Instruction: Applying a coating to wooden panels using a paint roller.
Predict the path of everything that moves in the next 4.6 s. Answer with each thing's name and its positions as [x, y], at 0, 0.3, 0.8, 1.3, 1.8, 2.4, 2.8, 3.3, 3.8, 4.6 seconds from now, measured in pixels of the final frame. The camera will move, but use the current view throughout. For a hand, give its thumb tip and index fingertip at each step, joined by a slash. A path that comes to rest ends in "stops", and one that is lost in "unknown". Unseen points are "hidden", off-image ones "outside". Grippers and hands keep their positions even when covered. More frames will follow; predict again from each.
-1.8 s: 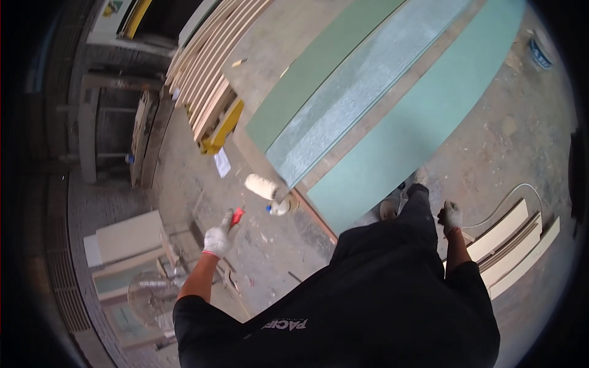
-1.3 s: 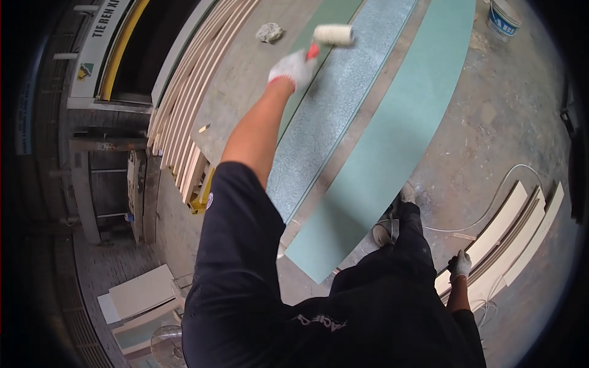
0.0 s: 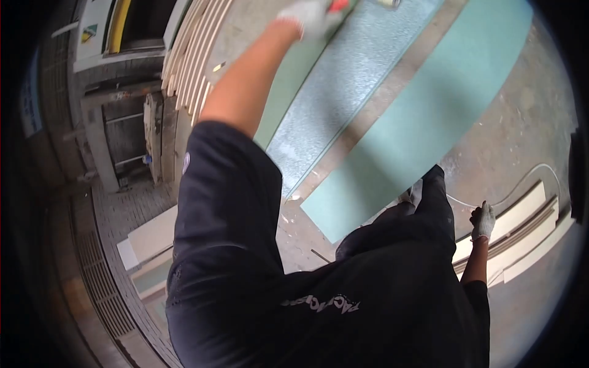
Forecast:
paint roller with red handle: [379, 3] [269, 169] [250, 167] [261, 196] [283, 151] [280, 183] [272, 167] outside outside hidden
left hand: [336, 17]/[326, 13] [247, 208]/[241, 192] [267, 208]/[257, 202] [269, 246]/[255, 236] [265, 197]/[257, 182] [260, 221]/[252, 203] [249, 208]/[241, 193] outside [374, 6]/outside unknown
right hand: [485, 201]/[481, 207] [469, 185]/[467, 189] [464, 176]/[464, 182] [460, 166]/[462, 173] [464, 187]/[462, 190] [450, 188]/[448, 191] [460, 192]/[459, 194] [496, 208]/[491, 210] [553, 153]/[548, 154] unknown

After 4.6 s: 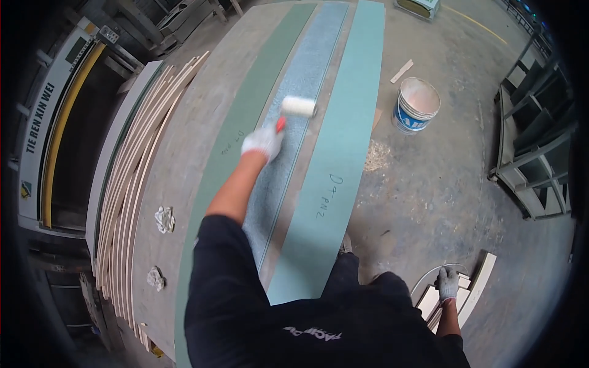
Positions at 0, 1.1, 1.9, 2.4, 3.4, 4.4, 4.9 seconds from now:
paint roller with red handle: [297, 107] [279, 90] outside outside [250, 221] [243, 196] [239, 234]
left hand: [282, 135]/[273, 131] [262, 120]/[250, 112] [325, 9]/[316, 9] [335, 6]/[327, 1] [243, 260]/[225, 247] [224, 239]/[212, 222] [227, 278]/[214, 264]
right hand: [440, 270]/[438, 270] [433, 135]/[433, 140] [440, 83]/[439, 89] [438, 98]/[437, 105] [417, 145]/[416, 150] [408, 188]/[406, 193] [403, 218]/[403, 223]

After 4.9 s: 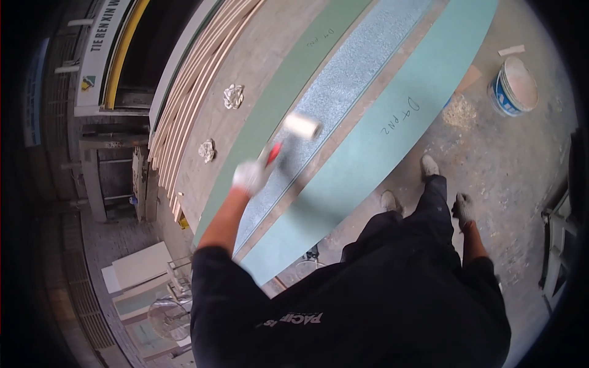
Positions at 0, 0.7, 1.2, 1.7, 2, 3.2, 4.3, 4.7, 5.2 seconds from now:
paint roller with red handle: [301, 127] [551, 69] [560, 92] [560, 110] hidden [512, 102] [508, 107] [513, 100] [512, 103]
left hand: [274, 164]/[267, 148] [532, 108]/[524, 108] [534, 139]/[529, 152] [519, 142]/[515, 152] [558, 116]/[554, 121] [507, 99]/[503, 98] stops
right hand: [459, 191]/[456, 196] [523, 136]/[511, 135] [543, 136]/[536, 131] [552, 130]/[550, 138] [559, 106]/[548, 103] [539, 158]/[541, 156] stops

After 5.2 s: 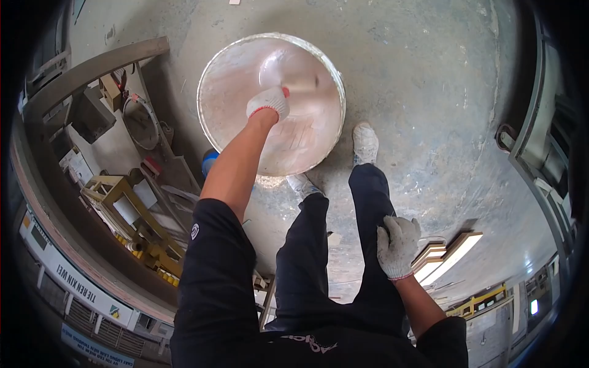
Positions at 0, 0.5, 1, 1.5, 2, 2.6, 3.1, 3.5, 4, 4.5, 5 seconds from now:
paint roller with red handle: [299, 84] [290, 68] [282, 112] [288, 91] [292, 85] [275, 90] [269, 141] [247, 117] [256, 119] [213, 147] [253, 130]
left hand: [286, 104]/[282, 102] [275, 108]/[269, 93] [273, 97]/[270, 94] [270, 95]/[269, 90] [277, 104]/[275, 91] [238, 175]/[220, 154] [251, 216]/[228, 205] [289, 199]/[284, 187] [308, 184]/[298, 179] [269, 219]/[260, 208] [281, 216]/[286, 217]
right hand: [384, 231]/[390, 220] [381, 232]/[387, 221] [378, 232]/[384, 222] [380, 236]/[387, 226] [382, 232]/[390, 222] [374, 232]/[380, 222] [380, 230]/[385, 219] [421, 205]/[430, 190] [454, 212]/[461, 203] [445, 220]/[453, 208] [441, 208]/[449, 194]

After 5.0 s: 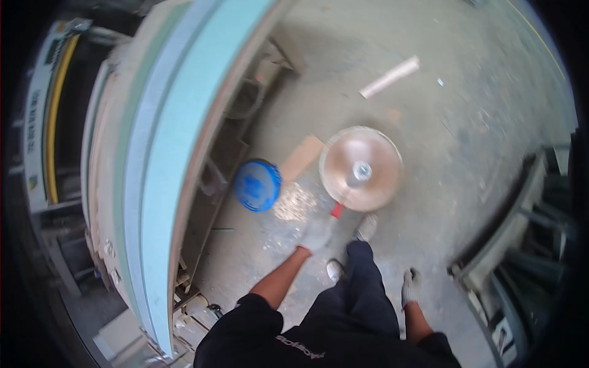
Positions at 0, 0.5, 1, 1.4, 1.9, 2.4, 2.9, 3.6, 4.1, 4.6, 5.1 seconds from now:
paint roller with red handle: [360, 173] [299, 113] [154, 99] [159, 230] [203, 60] [162, 132] [152, 312] [141, 284] [166, 342] [157, 329] [151, 322]
left hand: [339, 223]/[333, 228] [257, 227]/[266, 235] [146, 157]/[146, 145] [146, 272]/[137, 251] [159, 116]/[161, 94] [138, 164]/[141, 149] [140, 327]/[136, 315] [144, 293]/[142, 279] [164, 354]/[158, 347] [156, 340]/[150, 331] [154, 326]/[149, 318]
right hand: [408, 271]/[413, 269] [403, 273]/[409, 271] [358, 294]/[364, 292] [362, 267]/[370, 265] [375, 270]/[378, 270] [356, 270]/[364, 267] [308, 308]/[317, 304] [308, 349]/[314, 346] [264, 341]/[269, 338] [268, 354]/[274, 352] [263, 357]/[267, 354]

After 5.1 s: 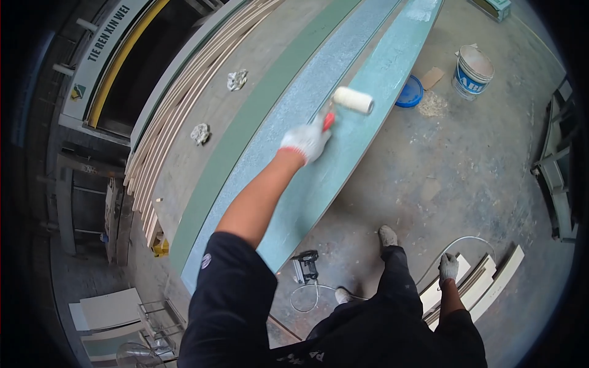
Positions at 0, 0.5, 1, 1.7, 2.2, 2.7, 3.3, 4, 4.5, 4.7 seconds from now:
paint roller with red handle: [352, 100] [222, 304] [246, 268] [305, 215] [195, 320] [182, 309] [201, 307] [202, 313] [202, 309] [221, 331]
left hand: [329, 135]/[320, 122] [205, 328]/[198, 315] [222, 295]/[215, 279] [264, 248]/[260, 228] [189, 346]/[181, 336] [214, 342]/[209, 339] [225, 335]/[225, 334] [222, 337]/[222, 337] [226, 337]/[225, 337] [241, 353]/[238, 351]
right hand: [444, 254]/[444, 253] [379, 279]/[381, 278] [386, 310]/[384, 312] [388, 315]/[389, 315] [351, 313]/[352, 314] [377, 297]/[381, 297] [380, 255]/[384, 257] [374, 263]/[378, 264] [373, 270]/[378, 272] [362, 266]/[366, 268]

